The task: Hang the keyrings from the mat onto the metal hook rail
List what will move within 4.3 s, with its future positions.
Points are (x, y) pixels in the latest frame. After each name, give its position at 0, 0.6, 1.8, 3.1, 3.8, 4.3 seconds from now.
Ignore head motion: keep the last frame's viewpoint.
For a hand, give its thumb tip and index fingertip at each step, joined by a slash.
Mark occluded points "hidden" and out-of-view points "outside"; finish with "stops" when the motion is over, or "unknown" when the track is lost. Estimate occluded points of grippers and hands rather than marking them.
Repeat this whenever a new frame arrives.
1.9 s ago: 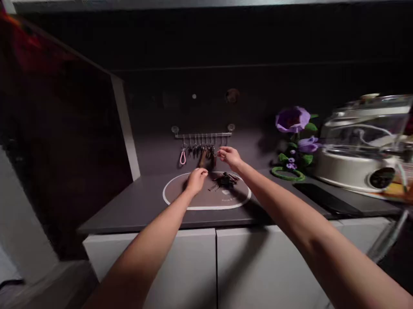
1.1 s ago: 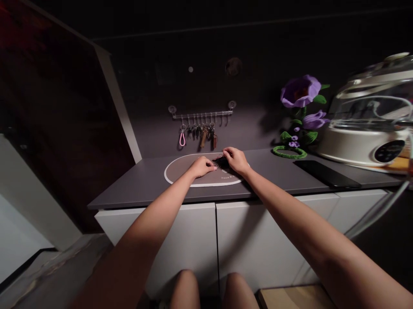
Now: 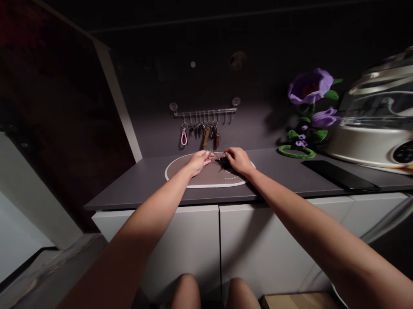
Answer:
keyring with black-headed keys: (217, 158) (209, 161) (216, 154) (226, 139) (221, 127) (221, 131)
left hand: (209, 151)/(212, 155) (196, 141)/(199, 143) (198, 144)/(201, 145) (214, 157)/(216, 160) stops
right hand: (226, 153)/(223, 154) (221, 154)/(220, 157) (219, 149)/(219, 152) (227, 129)/(228, 131) (223, 117)/(223, 118) (223, 123)/(223, 124)

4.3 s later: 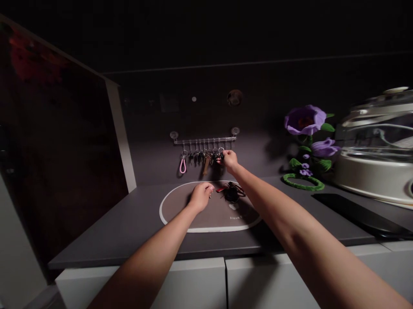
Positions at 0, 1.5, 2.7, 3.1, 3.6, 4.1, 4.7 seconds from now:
keyring with green and black car fob: (232, 191) (234, 188) (226, 187) (220, 180) (221, 175) (222, 172) (224, 172)
left hand: (212, 188)/(214, 191) (237, 194)/(231, 190) (221, 180)/(220, 189) (213, 172)/(215, 179) (211, 170)/(215, 175) stops
right hand: (222, 151)/(222, 152) (242, 180)/(238, 179) (239, 182)/(235, 181) (237, 184)/(233, 181) (233, 183)/(232, 177) (232, 182)/(232, 176) (234, 182)/(231, 179)

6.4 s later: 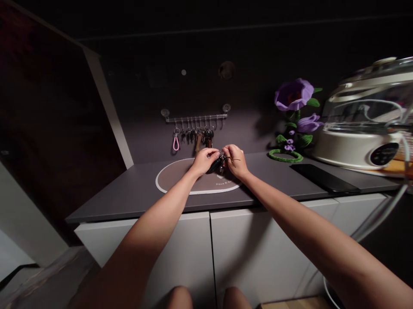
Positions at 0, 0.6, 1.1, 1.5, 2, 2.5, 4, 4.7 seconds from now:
keyring with green and black car fob: (220, 163) (215, 160) (220, 139) stops
left hand: (218, 153)/(220, 153) (215, 148)/(216, 149) (206, 148)/(210, 152) (206, 150)/(210, 154) (204, 152)/(208, 154) (205, 155)/(209, 157) (211, 166)/(211, 164) (211, 158)/(211, 158)
right hand: (225, 149)/(223, 153) (219, 150)/(220, 152) (224, 123)/(225, 128) (224, 120)/(222, 125) (224, 124)/(222, 128) (225, 129)/(224, 128) (221, 162)/(220, 162) (215, 158)/(214, 155)

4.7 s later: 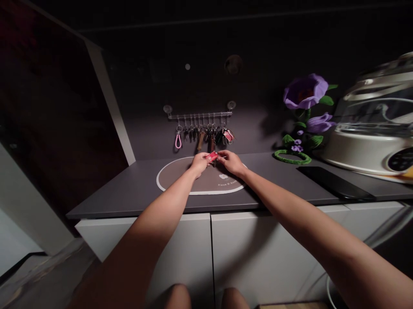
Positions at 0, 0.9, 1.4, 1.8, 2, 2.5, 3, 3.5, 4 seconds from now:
keyring with red tag: (212, 157) (213, 154) (220, 153) (231, 141) (233, 133) (231, 129) (230, 132) stops
left hand: (214, 157)/(213, 157) (210, 154)/(214, 152) (211, 156)/(212, 158) (215, 161)/(214, 166) (215, 162)/(214, 166) (215, 163)/(215, 167) (215, 162)/(215, 165) (207, 157)/(193, 129) (185, 184)/(164, 152)
right hand: (218, 158)/(216, 154) (221, 151)/(218, 151) (223, 146)/(223, 150) (231, 132)/(231, 136) (234, 120)/(233, 124) (232, 117)/(231, 118) (235, 123)/(232, 123) (219, 146)/(234, 124) (212, 176)/(228, 145)

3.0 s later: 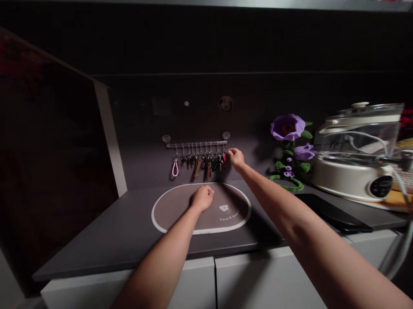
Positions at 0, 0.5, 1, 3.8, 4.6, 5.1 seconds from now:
keyring with pink loop strap: (175, 168) (175, 168) (175, 168) (186, 179) hidden hidden
keyring with green and black car fob: (218, 163) (218, 163) (218, 163) hidden (205, 206) (205, 206)
keyring with red tag: (225, 159) (224, 189) stops
bunch of dark metal keys: (188, 162) (188, 162) (188, 162) (192, 189) hidden hidden
left hand: (212, 191)/(213, 194) (206, 190)/(191, 161) (184, 223)/(162, 186) (180, 171)/(181, 172) unknown
right hand: (229, 151)/(226, 151) (218, 178)/(230, 156) (213, 213)/(227, 178) unknown

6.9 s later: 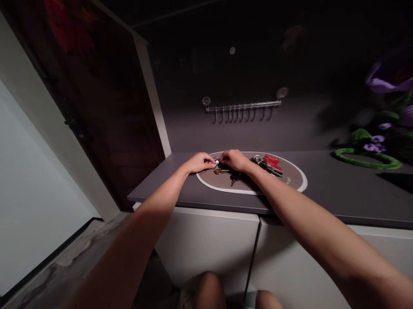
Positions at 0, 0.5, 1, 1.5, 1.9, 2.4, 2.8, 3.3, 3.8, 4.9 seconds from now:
keyring with pink loop strap: (213, 164) (213, 161) (209, 160) (208, 158) (213, 155) (212, 159) (212, 157) (212, 153) (211, 132) (212, 131)
left hand: (216, 166)/(216, 165) (212, 158)/(211, 163) (213, 151)/(211, 158) (214, 149)/(213, 155) (211, 149)/(211, 152) (215, 150)/(215, 151) (212, 146)/(213, 146) (210, 143)/(212, 143) (205, 146)/(207, 150) (206, 149)/(208, 152)
right hand: (223, 162)/(220, 163) (222, 160)/(220, 161) (215, 155)/(216, 157) (214, 155)/(215, 154) (219, 147)/(219, 149) (217, 146)/(218, 148) (215, 148)/(218, 148) (217, 141)/(220, 142) (220, 122)/(221, 122) (219, 125)/(218, 124)

